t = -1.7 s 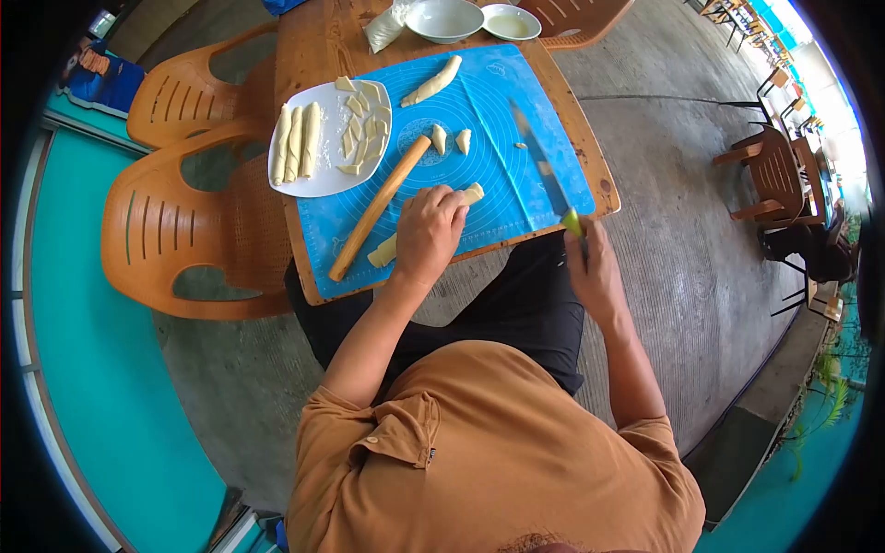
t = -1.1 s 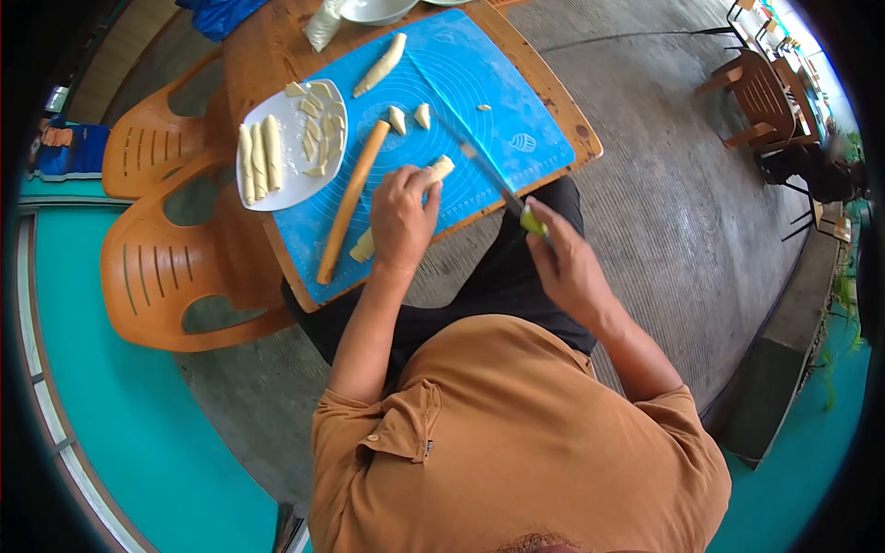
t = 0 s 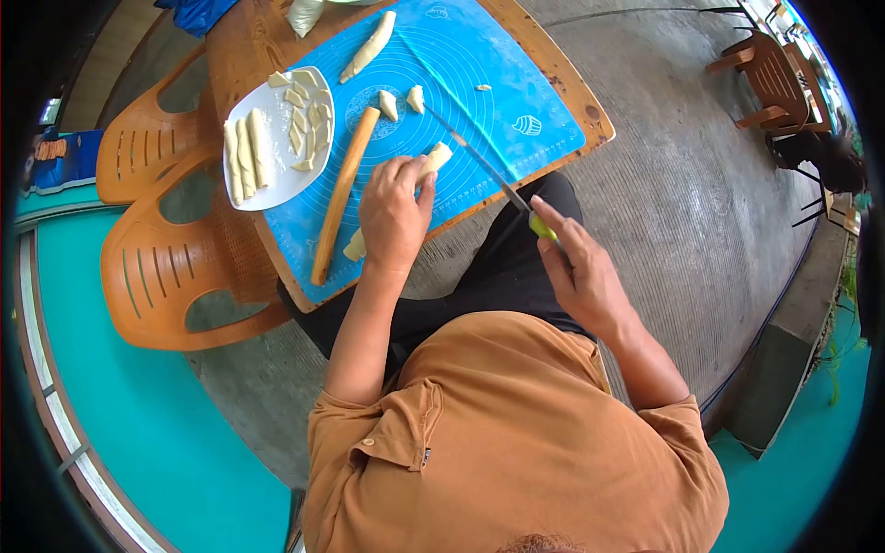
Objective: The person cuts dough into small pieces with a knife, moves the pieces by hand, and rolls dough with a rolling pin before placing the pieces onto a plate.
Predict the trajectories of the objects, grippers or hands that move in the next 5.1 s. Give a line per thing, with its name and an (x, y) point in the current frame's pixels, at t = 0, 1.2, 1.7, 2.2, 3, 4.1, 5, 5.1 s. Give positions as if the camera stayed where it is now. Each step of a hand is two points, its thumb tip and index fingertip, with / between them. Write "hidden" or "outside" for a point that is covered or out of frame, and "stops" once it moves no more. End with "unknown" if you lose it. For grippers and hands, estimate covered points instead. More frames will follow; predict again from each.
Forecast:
knife with green handle: (512, 195) (484, 221) (484, 224) (483, 215) (488, 231) (470, 247) (474, 236) (475, 237)
long dough roll: (397, 202) (394, 205) (395, 203) (393, 204) (387, 213) (382, 216) (377, 220) (376, 221)
left hand: (431, 171)/(423, 157) (428, 170)/(422, 162) (430, 169)/(423, 162) (429, 172)/(421, 165) (422, 183)/(412, 170) (412, 186)/(405, 174) stops
right hand: (543, 242)/(537, 195) (515, 269)/(510, 221) (509, 266)/(504, 218) (520, 266)/(510, 218) (523, 281)/(515, 231) (501, 294)/(495, 247) (509, 283)/(500, 234) (507, 282)/(499, 233)

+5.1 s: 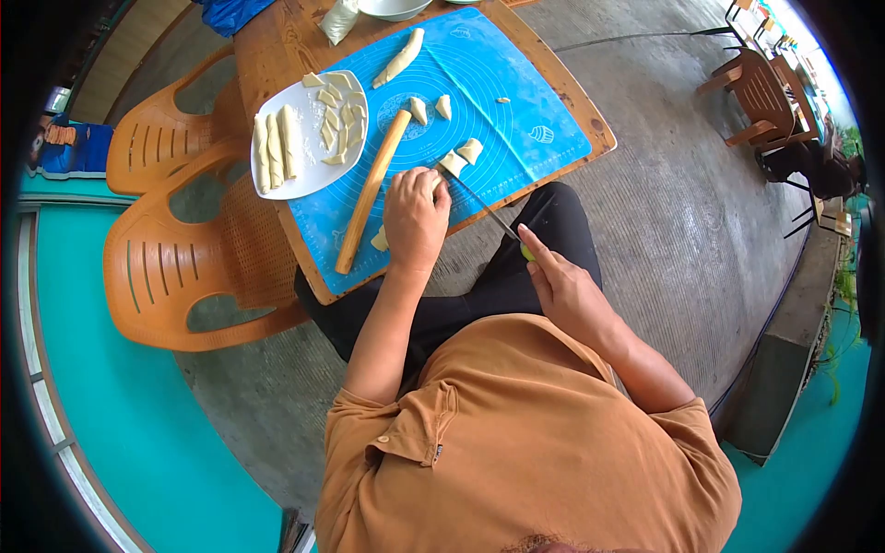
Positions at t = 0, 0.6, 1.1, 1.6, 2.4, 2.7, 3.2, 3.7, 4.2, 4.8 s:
knife with green handle: (502, 224) (501, 228) (503, 232) (507, 226) (490, 245) (485, 244) (483, 244) (487, 239) (493, 227) (559, 119)
left hand: (440, 177)/(434, 173) (442, 182)/(431, 168) (442, 182)/(431, 168) (441, 182)/(432, 168) (429, 193)/(420, 181) (428, 193)/(420, 182) (427, 189)/(420, 183) (426, 189)/(418, 187) (429, 190)/(418, 183) (447, 184)/(425, 172)
right hand: (531, 266)/(524, 221) (529, 269)/(522, 225) (527, 274)/(522, 228) (526, 264)/(522, 217) (519, 285)/(512, 237) (514, 284)/(510, 238) (508, 281)/(502, 236) (517, 281)/(506, 232) (525, 270)/(517, 223) (564, 134)/(576, 95)

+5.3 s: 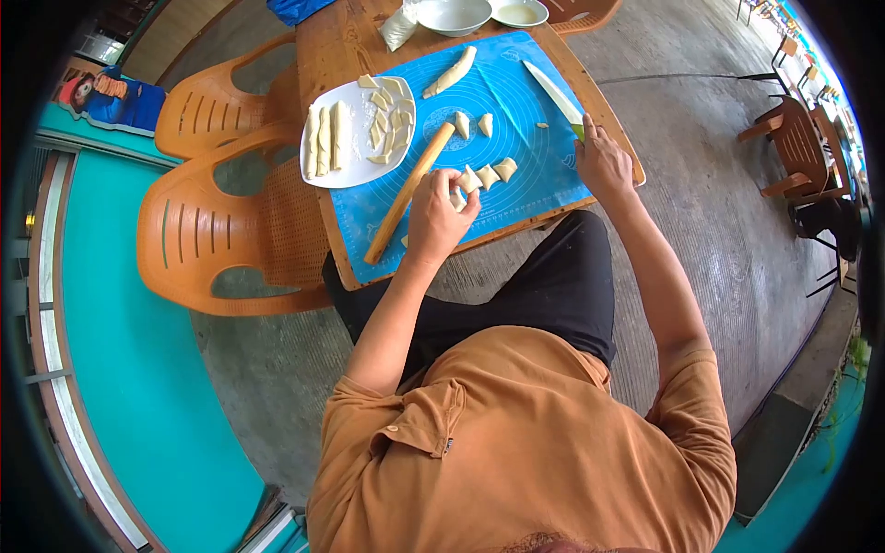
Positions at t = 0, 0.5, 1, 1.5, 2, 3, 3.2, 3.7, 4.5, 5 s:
square dough piece: (469, 180) (467, 143) (510, 137) (520, 135) (543, 129) stops
left hand: (474, 189)/(459, 176) (477, 152)/(454, 139) (515, 144)/(498, 131) (524, 139)/(512, 129) (541, 134)/(531, 126) (547, 140)/(538, 122) (538, 144)/(530, 118) (440, 185)/(426, 167) (410, 196)/(394, 181) (408, 192)/(396, 181)
right hand: (576, 136)/(588, 108) (582, 135)/(589, 109) (540, 125)/(535, 114) (530, 82)/(532, 77) (507, 54)/(506, 49) (608, 129)/(608, 122) (602, 145)/(607, 129) (583, 137)/(591, 115) (561, 111)/(566, 89) (470, 125)/(466, 103)

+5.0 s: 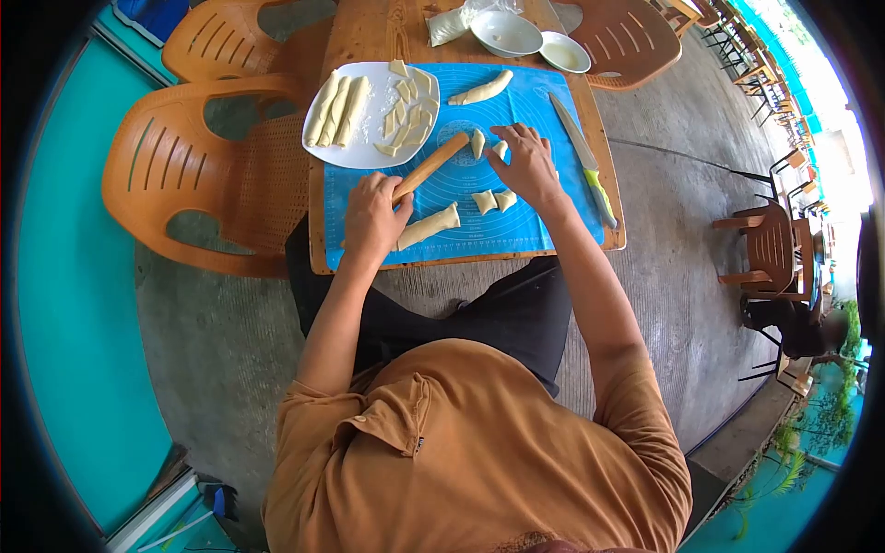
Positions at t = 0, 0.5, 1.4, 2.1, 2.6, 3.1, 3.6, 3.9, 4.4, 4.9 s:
pointed dough piece: (477, 142) (477, 142) (526, 107) stops
pointed dough piece: (499, 149) (499, 149) (499, 149) (515, 110) (506, 93) stops
square dough piece: (505, 199) (505, 199) (505, 199) (505, 199) (504, 201) (516, 159) (508, 117) stops
square dough piece: (484, 200) (484, 200) (484, 200) (484, 200) (484, 200) (484, 200) (484, 200) (485, 204) (500, 130) (499, 133)
left hand: (408, 193)/(399, 178) (394, 197)/(384, 182) (389, 204)/(382, 188) (390, 206)/(381, 190) (393, 204)/(382, 187) (392, 205)/(381, 187) (392, 205)/(381, 186) (391, 206)/(380, 189) (394, 200)/(384, 182) (440, 235)/(433, 207)
right hand: (488, 148)/(492, 126) (468, 149)/(476, 126) (525, 110)/(525, 90) (516, 114)/(510, 99) (512, 215)/(501, 189) (514, 162)/(513, 147) (495, 204)/(476, 172) (487, 211)/(473, 188) (495, 136)/(493, 114) (508, 164)/(512, 141)

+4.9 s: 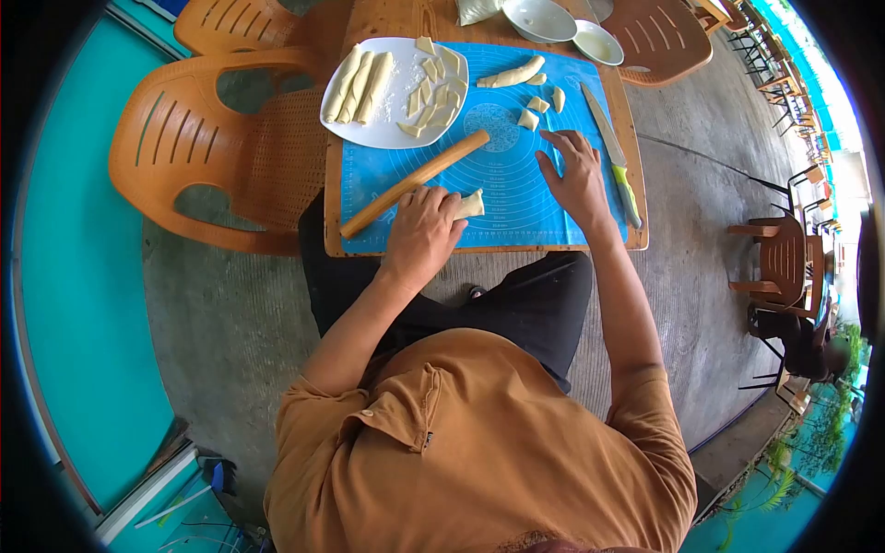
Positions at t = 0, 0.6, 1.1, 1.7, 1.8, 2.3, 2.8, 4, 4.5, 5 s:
knife with green handle: (614, 152) (615, 149) (627, 167) (588, 256) (573, 267) (562, 272) (557, 269) (545, 261) stops
long dough roll: (448, 212) (449, 211) (454, 199) (502, 189) (504, 189) (496, 189) hidden (493, 192) stops
left hand: (463, 223)/(458, 194) (467, 215)/(465, 194) (466, 204)/(460, 183) (522, 194)/(521, 176) stops
right hand: (538, 154)/(543, 130) (618, 175)/(630, 161) (628, 170)/(633, 159) (582, 296)/(585, 269) (572, 305)/(573, 278) (561, 307)/(559, 280) (558, 307)/(557, 281) (549, 300)/(549, 268) stops

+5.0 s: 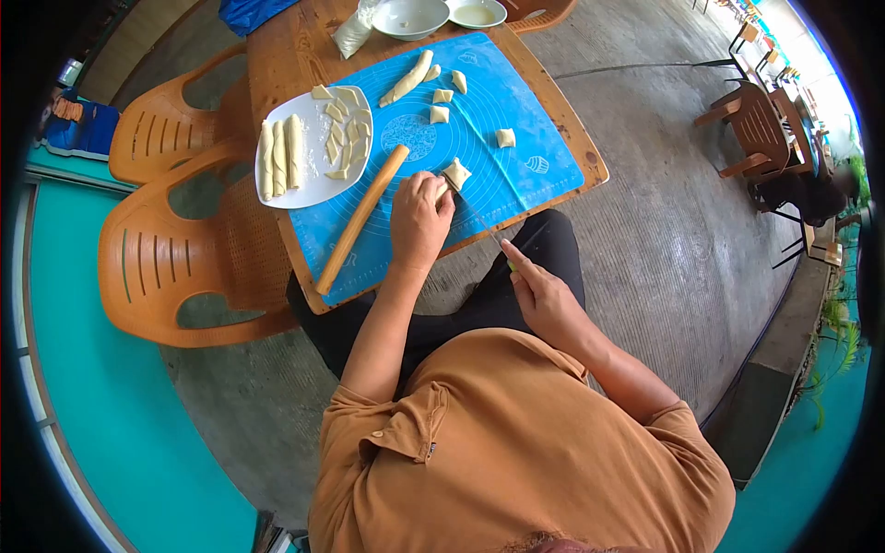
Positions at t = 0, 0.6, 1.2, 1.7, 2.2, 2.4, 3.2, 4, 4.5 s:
long dough roll: (430, 196) (431, 196) (430, 198) (432, 196) (429, 197) (426, 202) (420, 211) stops
left hand: (448, 188)/(442, 179) (448, 187)/(441, 179) (448, 187)/(442, 179) (448, 187)/(441, 178) (444, 192)/(435, 180) (438, 199)/(429, 189) (434, 197)/(428, 191) stops
right hand: (516, 274)/(507, 235) (525, 265)/(513, 240) (518, 261)/(508, 228) (525, 256)/(512, 232) (523, 262)/(514, 231) (523, 274)/(510, 245) (508, 281)/(501, 249) stops

